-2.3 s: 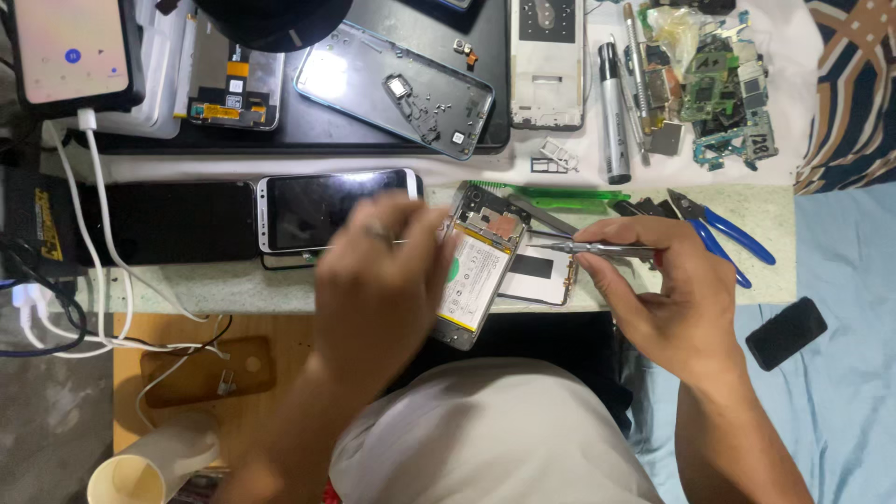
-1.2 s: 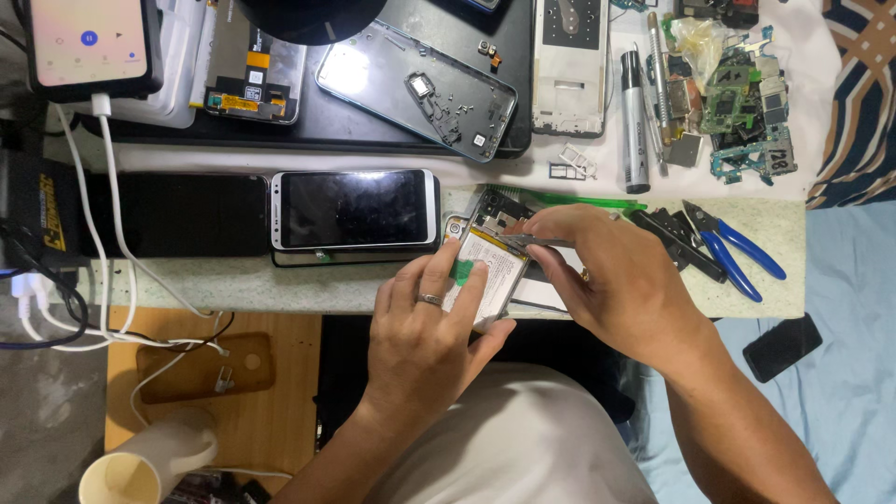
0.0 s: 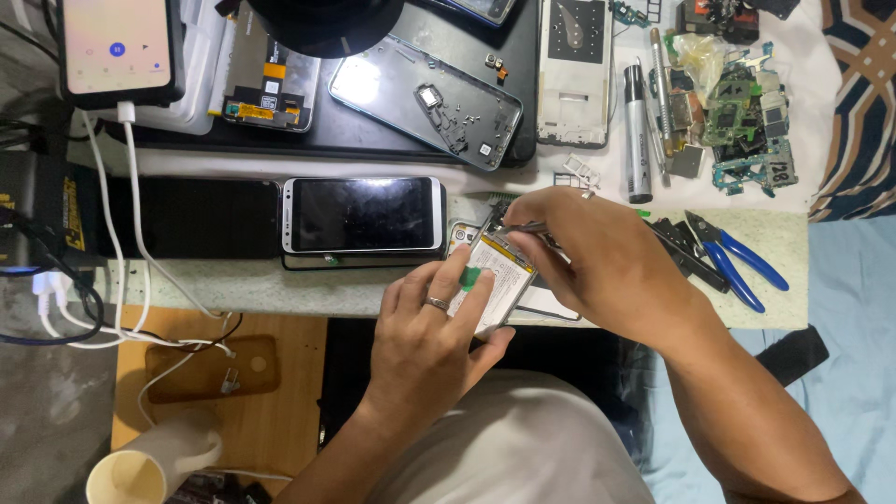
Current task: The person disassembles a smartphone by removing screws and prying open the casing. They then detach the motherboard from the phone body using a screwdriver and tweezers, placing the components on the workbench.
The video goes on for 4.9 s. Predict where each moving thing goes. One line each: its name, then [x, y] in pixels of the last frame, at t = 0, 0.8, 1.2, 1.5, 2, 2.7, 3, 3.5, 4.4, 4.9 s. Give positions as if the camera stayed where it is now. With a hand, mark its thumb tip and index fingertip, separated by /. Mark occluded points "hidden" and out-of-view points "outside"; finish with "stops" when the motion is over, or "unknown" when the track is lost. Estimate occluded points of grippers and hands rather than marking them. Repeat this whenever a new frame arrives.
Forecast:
silver precision screwdriver with red cap: [526, 227] [493, 226] [494, 224] [494, 222] [495, 220] [499, 224] hidden hidden [517, 235] [558, 233]
left hand: [498, 333]/[485, 276] [502, 339]/[484, 277] [500, 340]/[483, 276] [499, 335]/[482, 277] [499, 330]/[480, 275] [446, 353]/[441, 385] [492, 350]/[490, 357] [507, 374]/[501, 365] [473, 270]/[470, 254] [467, 255]/[472, 243]
right hand: [512, 241]/[518, 218] [486, 240]/[496, 210] [488, 232]/[500, 216] [504, 250]/[492, 219] [493, 238]/[500, 198] [491, 245]/[506, 209] [497, 254]/[514, 221] [500, 266]/[511, 240] [515, 251]/[514, 224] [553, 243]/[562, 217]

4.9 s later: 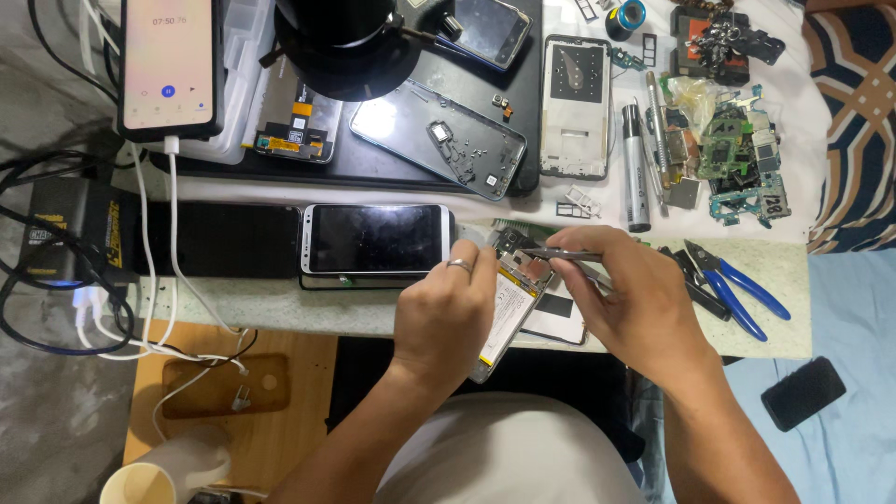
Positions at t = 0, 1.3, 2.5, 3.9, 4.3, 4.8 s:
silver precision screwdriver with red cap: [563, 255] [535, 232] [531, 254] [581, 263] [585, 264] [589, 262]
left hand: [478, 276]/[482, 265] [492, 262]/[481, 250] [486, 288]/[480, 269] [483, 265]/[477, 269] [485, 266]/[471, 271] [490, 249]/[481, 256]
right hand: [558, 264]/[565, 240] [529, 243]/[535, 213] [513, 265]/[532, 245] [564, 272]/[580, 252] [566, 273]/[588, 253] [568, 270]/[589, 250]

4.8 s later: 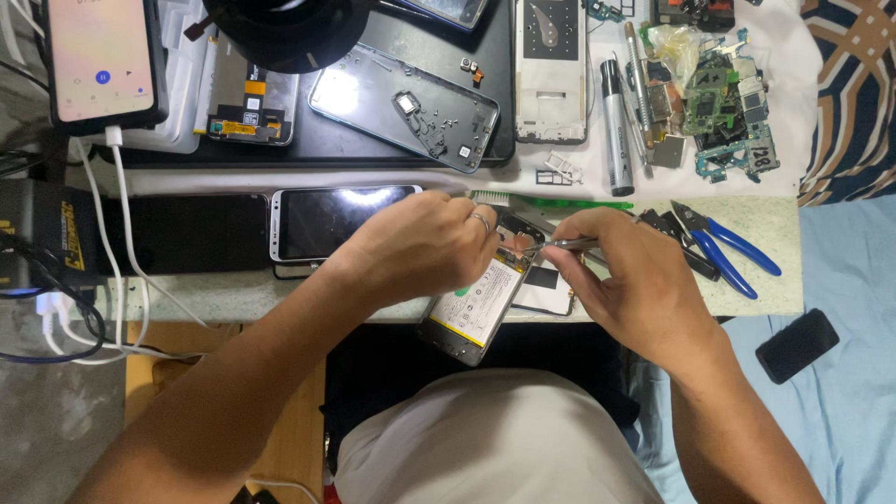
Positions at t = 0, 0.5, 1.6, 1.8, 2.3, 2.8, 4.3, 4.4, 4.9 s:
silver precision screwdriver with red cap: [571, 244] [575, 241] [546, 102] [509, 82] [537, 87] [587, 256] [603, 299] [628, 293] [676, 265]
small thin metal bracket: hidden hidden [465, 83] [470, 120] [474, 113] hidden hidden hidden hidden
left hand: [469, 234]/[461, 242] [462, 185]/[446, 182] [452, 119]/[443, 131] [456, 127]/[448, 139] [459, 121]/[456, 121] [487, 275]/[498, 258] [500, 322]/[481, 286] stops
right hand: [550, 253]/[570, 231] [555, 248]/[579, 228] [514, 98]/[512, 106] [463, 85]/[463, 87] [488, 85]/[487, 86] [560, 264]/[563, 260] [586, 284]/[593, 272] [608, 273]/[615, 265] [647, 244]/[648, 238]

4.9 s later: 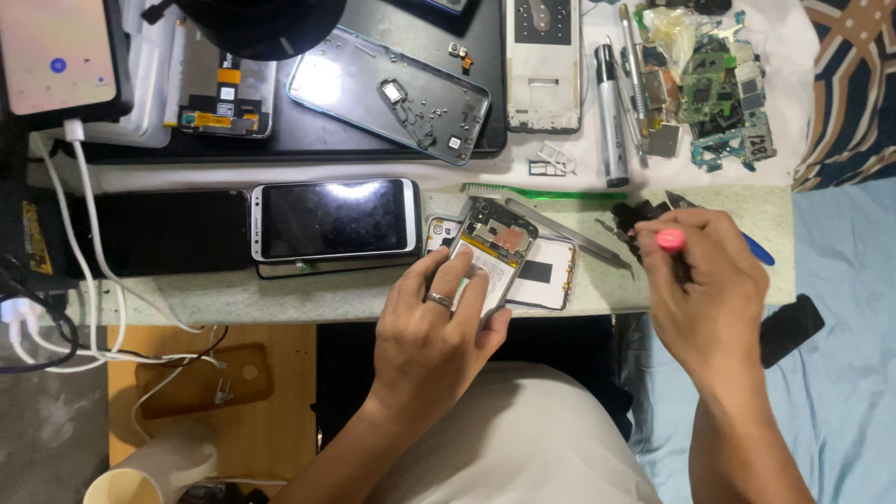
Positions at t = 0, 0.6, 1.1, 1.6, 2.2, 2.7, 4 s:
silver precision screwdriver with red cap: [675, 252] [564, 227] [557, 214] [585, 239] [590, 232] [574, 230] hidden
right hand: [645, 231]/[647, 225] [541, 241]/[575, 175] [539, 222]/[561, 164] [566, 243]/[592, 189] [569, 233]/[596, 187] [562, 241]/[567, 195] [549, 246]/[562, 229]

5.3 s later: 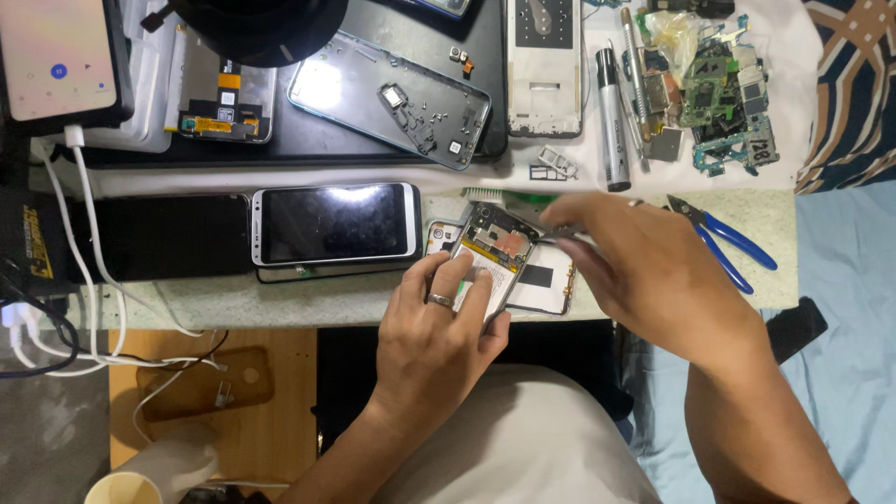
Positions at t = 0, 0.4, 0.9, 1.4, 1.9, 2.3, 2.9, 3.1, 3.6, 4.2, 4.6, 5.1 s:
silver precision screwdriver with red cap: [566, 232] [565, 233] [576, 232] [573, 255] [566, 220] [544, 215] stops
left hand: [496, 315]/[480, 275] [495, 316]/[479, 276] [509, 318]/[479, 277] [508, 271]/[509, 250] [498, 278]/[489, 267] [499, 278]/[488, 270] [496, 266]/[485, 265] [468, 182]/[461, 190] [519, 300]/[508, 253] [511, 303]/[498, 261] stops
right hand: [558, 246]/[558, 219] [553, 248]/[556, 214] [565, 246]/[574, 213] [556, 267]/[584, 231] [553, 233]/[567, 201] [529, 228]/[550, 211] [534, 240]/[539, 204] [534, 235]/[550, 208] [534, 233]/[539, 209] [537, 225]/[548, 196] [533, 247]/[536, 208] [529, 234]/[542, 196]

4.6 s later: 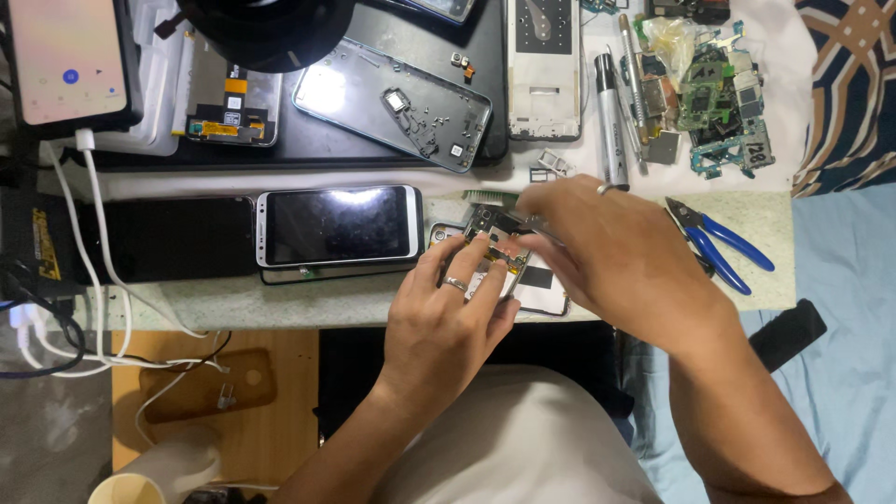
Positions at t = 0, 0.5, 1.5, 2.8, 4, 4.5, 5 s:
silver precision screwdriver with red cap: [535, 223] [539, 220] [533, 221] [522, 207] [517, 209] [520, 210] [541, 221]
left hand: [508, 303]/[498, 263] [507, 304]/[496, 265] [483, 274]/[486, 260] [482, 278]/[488, 252] [509, 304]/[485, 251] [508, 303]/[486, 252] [491, 250]/[472, 220]
right hand: [532, 247]/[535, 209] [529, 235]/[541, 196] [524, 234]/[531, 200] [508, 220]/[523, 189] [509, 218]/[515, 193] [513, 222]/[517, 195] [530, 234]/[540, 201]

